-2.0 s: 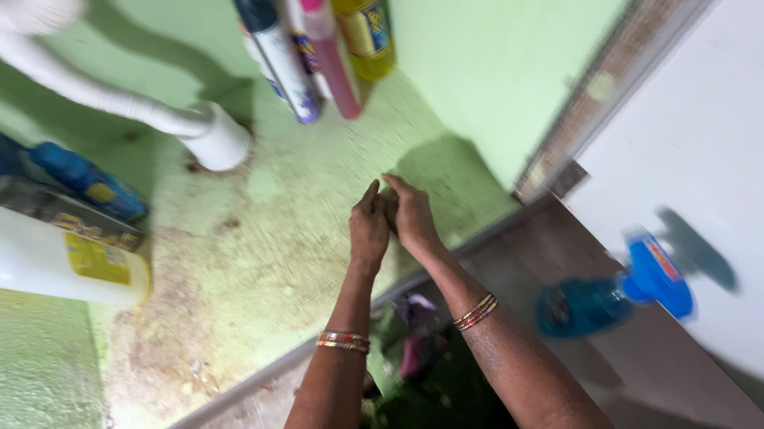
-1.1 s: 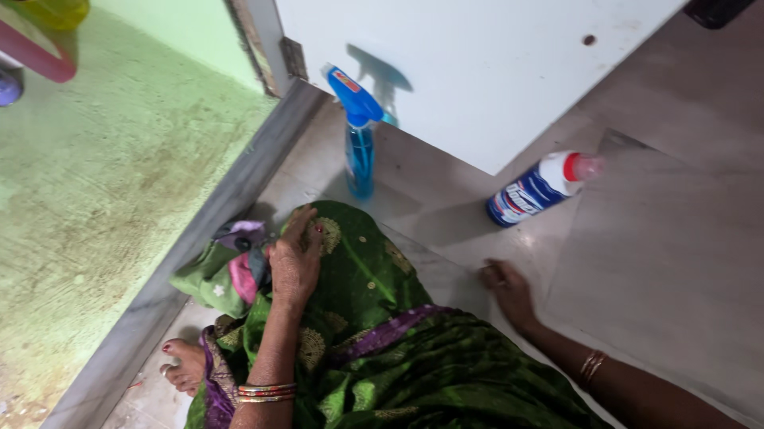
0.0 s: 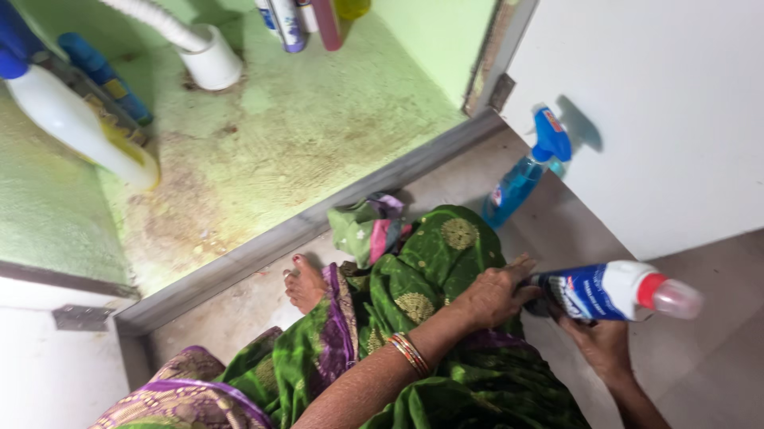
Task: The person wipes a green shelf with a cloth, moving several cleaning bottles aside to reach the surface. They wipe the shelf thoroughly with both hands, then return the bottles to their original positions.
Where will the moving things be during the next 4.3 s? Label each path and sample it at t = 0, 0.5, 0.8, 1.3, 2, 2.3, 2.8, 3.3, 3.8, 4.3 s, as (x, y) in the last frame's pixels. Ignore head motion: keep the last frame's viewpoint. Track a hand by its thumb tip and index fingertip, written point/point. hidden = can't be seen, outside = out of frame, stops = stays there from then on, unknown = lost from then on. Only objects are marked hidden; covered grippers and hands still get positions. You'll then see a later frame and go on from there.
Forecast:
white and blue Domex bottle with red cap: (597, 292) (415, 142) (320, 107) (294, 100) (302, 112) stops
multicolored printed cloth: (368, 230) (368, 230) (368, 230) (368, 230) (365, 221) (383, 196) (394, 200) (356, 220) (380, 222) (385, 215)
left hand: (535, 291)/(534, 256) (393, 175)/(376, 148) (326, 145)/(310, 134) (319, 142)/(302, 132) (313, 172)/(315, 168) (340, 209)/(316, 163) (368, 200)/(352, 162) (356, 177)/(351, 174) (354, 204)/(342, 164) (335, 172)/(327, 153)
right hand: (558, 312)/(566, 295) (404, 182)/(410, 169) (329, 150)/(343, 141) (325, 150)/(332, 128) (389, 212)/(396, 208) (401, 151)/(398, 149) (432, 148)/(422, 146) (359, 264)/(350, 170) (406, 187)/(386, 171) (395, 194)/(398, 184)

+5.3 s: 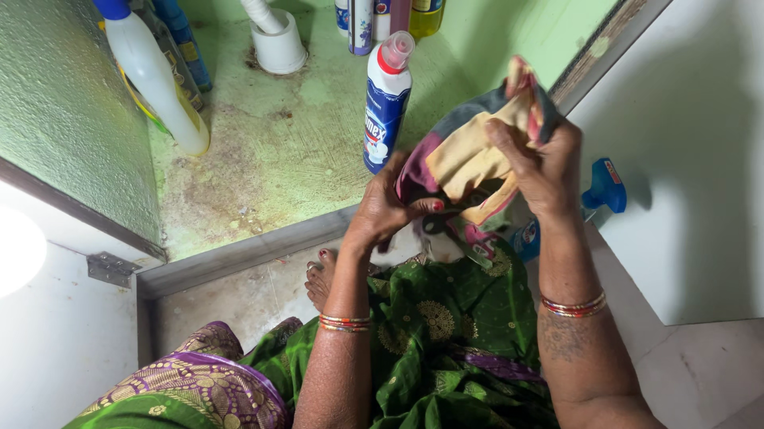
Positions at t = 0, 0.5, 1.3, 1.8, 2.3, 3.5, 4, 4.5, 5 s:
white and blue Domex bottle with red cap: (386, 110) (386, 110) (386, 110) (386, 110) (386, 110) (392, 67) (386, 67) (391, 66) (380, 66)
multicolored printed cloth: (472, 161) (432, 213) (410, 214) (405, 210) (404, 169) (380, 74) (375, 85) (385, 89) (388, 88)
left hand: (444, 206)/(417, 147) (382, 185)/(387, 186) (356, 185)/(353, 160) (384, 170)/(387, 155) (343, 149)/(332, 128) (389, 69)/(374, 49) (393, 87)/(373, 65) (385, 85)/(372, 64) (370, 84)/(356, 64)
right hand: (496, 126)/(509, 90) (492, 177)/(498, 150) (461, 192)/(458, 182) (435, 220)/(434, 179) (498, 147)/(489, 132) (415, 67)/(400, 49) (384, 80)/(392, 55) (402, 79)/(396, 74) (418, 64)/(402, 73)

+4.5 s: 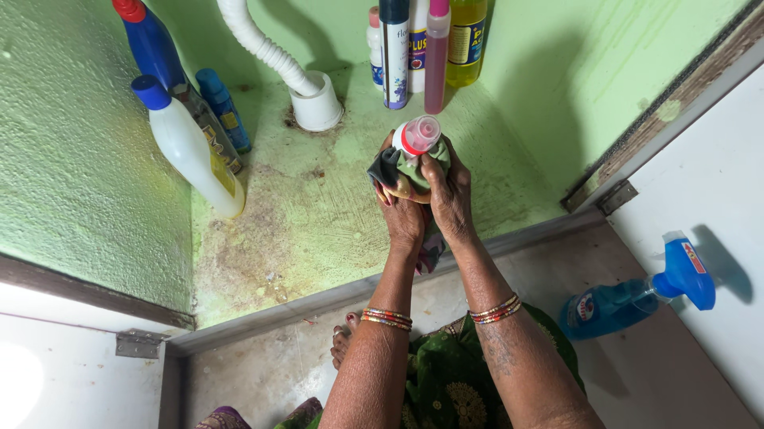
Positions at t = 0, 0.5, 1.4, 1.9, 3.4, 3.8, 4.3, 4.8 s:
white and blue Domex bottle with red cap: (414, 145) (402, 146) (409, 161) (412, 173) (393, 171) (387, 184) (392, 179) (405, 160)
multicolored printed cloth: (406, 175) (409, 173) (410, 182) (416, 218) (443, 206) (394, 166) (401, 163) (405, 174)
left hand: (406, 168)/(395, 141) (390, 170)/(377, 144) (405, 174)/(381, 150) (418, 207)/(387, 191) (414, 208)/(401, 206) (390, 176)/(357, 164) (390, 159)/(376, 150) (365, 163)/(376, 148)
right hand: (426, 158)/(420, 151) (444, 142)/(427, 148) (410, 175)/(435, 139) (414, 201)/(425, 182) (518, 161)/(505, 148) (400, 94)/(373, 118) (388, 164)/(422, 117) (443, 173)/(407, 175)

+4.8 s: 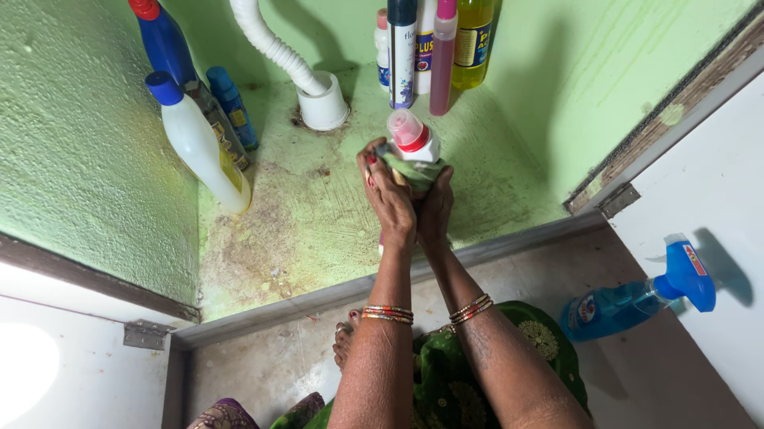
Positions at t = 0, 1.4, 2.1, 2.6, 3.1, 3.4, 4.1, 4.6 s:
white and blue Domex bottle with red cap: (413, 161) (392, 199) (386, 171) (384, 183) (381, 192) (378, 198) (381, 178) (366, 175)
multicolored printed cloth: (412, 175) (423, 223) (395, 178) (392, 213) (389, 233) (384, 243) (385, 166) (371, 186)
left hand: (373, 163)/(384, 148) (380, 244)/(358, 227) (362, 185)/(352, 160) (365, 214)/(357, 193) (356, 218)/(366, 200) (350, 224)/(365, 215) (387, 155)/(353, 140) (354, 195)/(336, 162)
right hand: (450, 176)/(412, 176) (473, 220)/(470, 214) (394, 159)/(384, 151) (397, 187)/(385, 182) (409, 217)/(399, 207) (399, 255)/(402, 248) (406, 134)/(385, 134) (372, 168)/(362, 152)

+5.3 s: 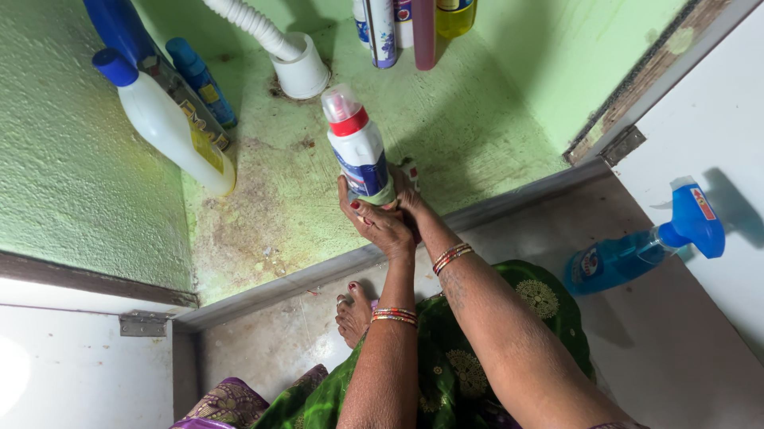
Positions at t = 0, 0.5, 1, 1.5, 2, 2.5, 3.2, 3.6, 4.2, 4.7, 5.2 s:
white and blue Domex bottle with red cap: (362, 161) (371, 164) (376, 166) (383, 165) (388, 156) (458, 90) (408, 7) outside outside (415, 25) (415, 25)
multicolored printed cloth: (384, 194) (389, 208) (395, 231) (406, 254) (425, 264) stops
blue spray bottle: (641, 250) (641, 250) (641, 250) (641, 250) (641, 250) (641, 250) (641, 250) (641, 250) (641, 250) (641, 250) (661, 255)
left hand: (354, 207)/(343, 181) (353, 194)/(371, 186) (372, 220)/(369, 206) (375, 241)/(366, 220) (410, 210)/(375, 186) (462, 160)/(433, 132) (410, 78)/(390, 47) (406, 62)/(385, 36) (409, 61)/(387, 37) (500, 205)/(507, 174) (616, 285)/(599, 240)
right hand: (371, 197)/(375, 161) (404, 204)/(408, 189) (401, 243)/(404, 241) (428, 236)/(430, 218) (407, 207)/(417, 177) (452, 156)/(476, 122) (415, 80)/(427, 43) (409, 65)/(421, 29) (409, 61)/(421, 28) (507, 209)/(502, 189) (680, 309)/(691, 286)

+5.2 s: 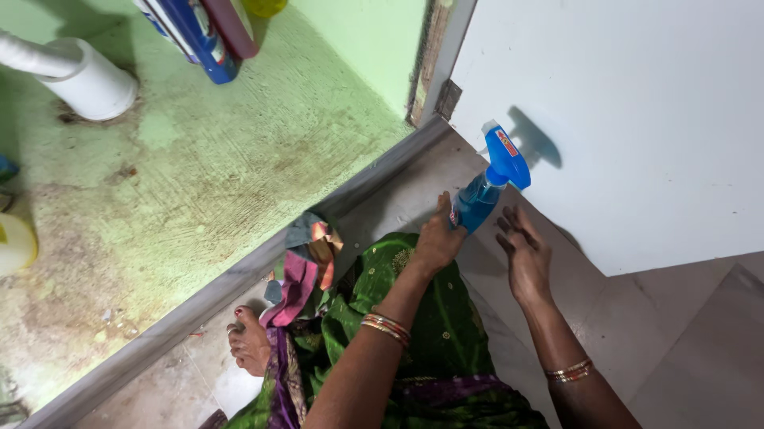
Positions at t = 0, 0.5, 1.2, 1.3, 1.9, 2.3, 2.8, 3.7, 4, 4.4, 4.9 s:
multicolored printed cloth: (301, 268) (301, 268) (301, 268) (301, 268) (301, 268) (328, 267) (314, 267) (263, 243) (209, 207) (181, 150) (205, 150)
blue spray bottle: (485, 191) (477, 188) (167, 162) (139, 165) (134, 206) (110, 204) (110, 204) (110, 204) (110, 204) (106, 113) (151, 112)
left hand: (465, 228)/(443, 192) (461, 240)/(448, 197) (231, 214)/(201, 168) (222, 216)/(189, 170) (245, 205)/(183, 178) (229, 219)/(181, 202) (314, 261)/(270, 214) (187, 255)/(165, 247) (112, 221)/(81, 184) (140, 113)/(127, 95) (156, 150)/(154, 115)
right hand: (512, 230)/(517, 208) (479, 224)/(477, 205) (236, 188)/(226, 186) (223, 186)/(216, 189) (268, 190)/(274, 183) (355, 227)/(366, 208) (319, 220)/(310, 208) (333, 157)/(317, 143) (277, 100)/(257, 84) (179, 89)/(166, 79) (231, 121)/(216, 118)

